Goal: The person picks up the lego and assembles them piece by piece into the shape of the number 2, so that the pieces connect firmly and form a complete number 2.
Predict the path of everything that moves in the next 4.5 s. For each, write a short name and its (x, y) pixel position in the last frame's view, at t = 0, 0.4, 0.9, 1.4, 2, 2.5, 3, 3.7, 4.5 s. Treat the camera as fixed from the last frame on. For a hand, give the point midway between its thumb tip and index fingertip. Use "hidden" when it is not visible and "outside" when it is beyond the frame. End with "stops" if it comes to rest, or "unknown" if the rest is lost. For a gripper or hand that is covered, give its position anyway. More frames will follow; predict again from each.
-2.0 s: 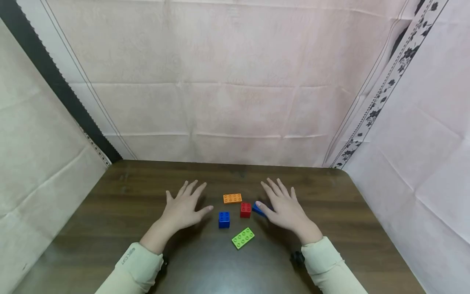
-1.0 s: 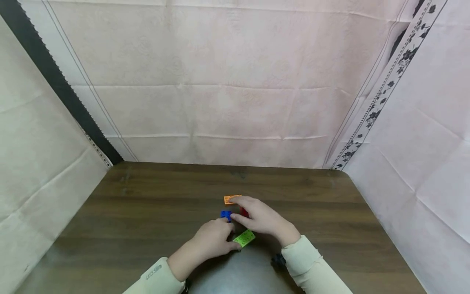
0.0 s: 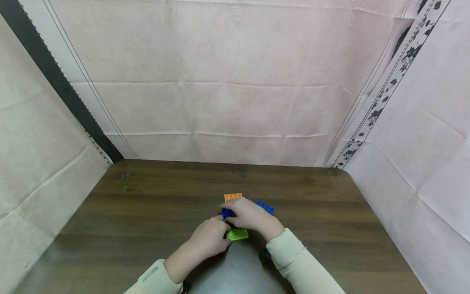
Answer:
small blue square lego brick: (226, 213) (230, 210) (233, 219) (231, 227) stops
left hand: (229, 241) (227, 236) (225, 237) (225, 235) (226, 235) (225, 235) (227, 230) stops
right hand: (220, 214) (226, 212) (229, 218) (227, 228) stops

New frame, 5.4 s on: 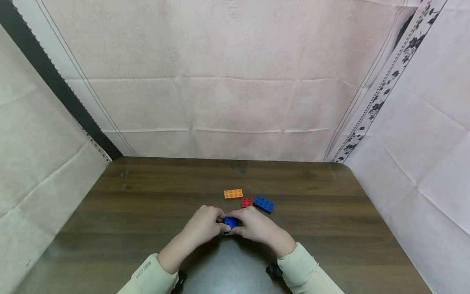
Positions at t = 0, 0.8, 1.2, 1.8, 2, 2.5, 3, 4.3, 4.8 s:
right hand: (224, 226) (224, 226) (224, 226) (224, 225) (224, 225) (224, 226) (227, 224) (260, 205) (261, 204)

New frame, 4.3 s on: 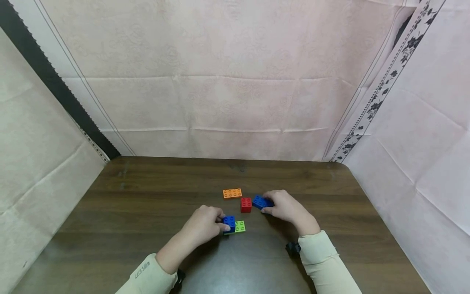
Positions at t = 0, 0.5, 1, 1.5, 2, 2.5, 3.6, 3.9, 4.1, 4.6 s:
long blue lego brick: (261, 203) (262, 202) (263, 198) (254, 205) (248, 212) (244, 213) (235, 220) stops
right hand: (260, 204) (261, 203) (261, 200) (251, 206) (245, 214) (240, 215) (230, 222) stops

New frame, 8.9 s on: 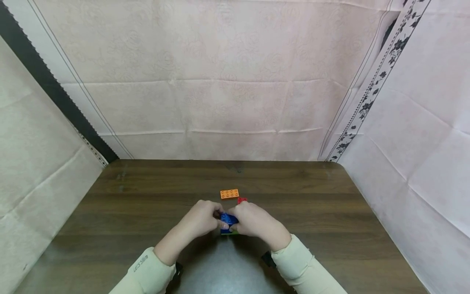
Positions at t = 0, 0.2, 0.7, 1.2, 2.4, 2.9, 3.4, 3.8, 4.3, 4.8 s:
right hand: (228, 226) (228, 226) (229, 226) (228, 225) (228, 226) (229, 225) (230, 225) (230, 225) (229, 224) (233, 211)

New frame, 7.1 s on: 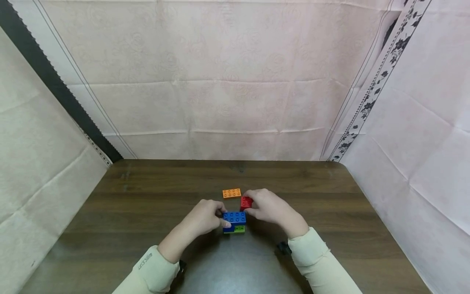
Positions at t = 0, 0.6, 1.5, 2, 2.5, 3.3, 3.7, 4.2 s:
red square lego brick: (246, 203) (248, 202) (243, 207) (241, 212) stops
right hand: (242, 206) (244, 205) (239, 211) (237, 217) stops

